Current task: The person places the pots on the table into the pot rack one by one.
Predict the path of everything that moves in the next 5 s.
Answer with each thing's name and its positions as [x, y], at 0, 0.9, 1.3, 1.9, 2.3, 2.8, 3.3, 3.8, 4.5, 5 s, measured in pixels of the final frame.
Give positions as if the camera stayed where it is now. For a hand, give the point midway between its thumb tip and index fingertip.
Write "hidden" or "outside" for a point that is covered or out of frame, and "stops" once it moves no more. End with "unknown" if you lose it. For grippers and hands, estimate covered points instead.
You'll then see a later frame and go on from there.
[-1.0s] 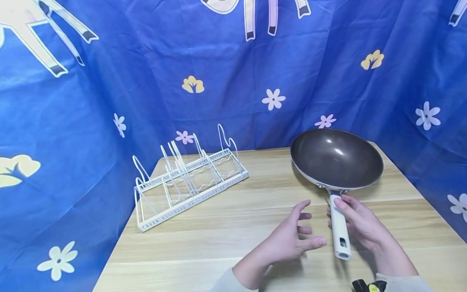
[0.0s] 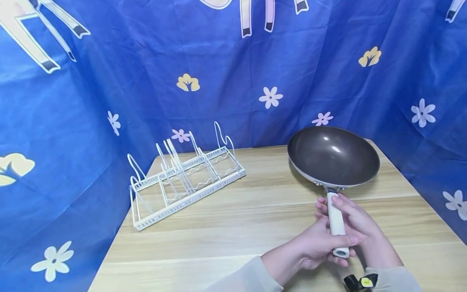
white wok with dark interior: [333, 161] [333, 161] [336, 156] [344, 141] [338, 130] [324, 120] [297, 114] [260, 111] [227, 117] [212, 128]
left hand: [346, 236] [344, 238] [342, 242] [333, 240] [321, 240] [306, 242] [291, 246] [272, 246] [253, 242] [240, 241]
right hand: [317, 197] [314, 196] [316, 193] [317, 185] [308, 180] [292, 179] [274, 181] [248, 181] [224, 185] [213, 189]

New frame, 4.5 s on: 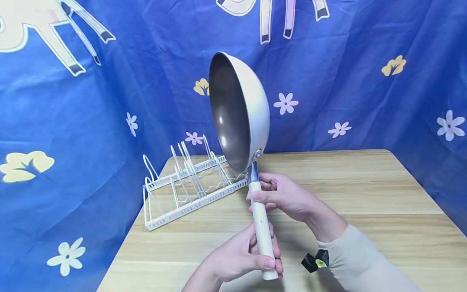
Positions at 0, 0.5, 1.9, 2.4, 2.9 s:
white wok with dark interior: [242, 122] [226, 133] [224, 147] [225, 150] [226, 152]
left hand: [264, 252] [250, 249] [244, 241] [247, 241] [243, 245]
right hand: [236, 191] [224, 194] [223, 195] [225, 202] [227, 205]

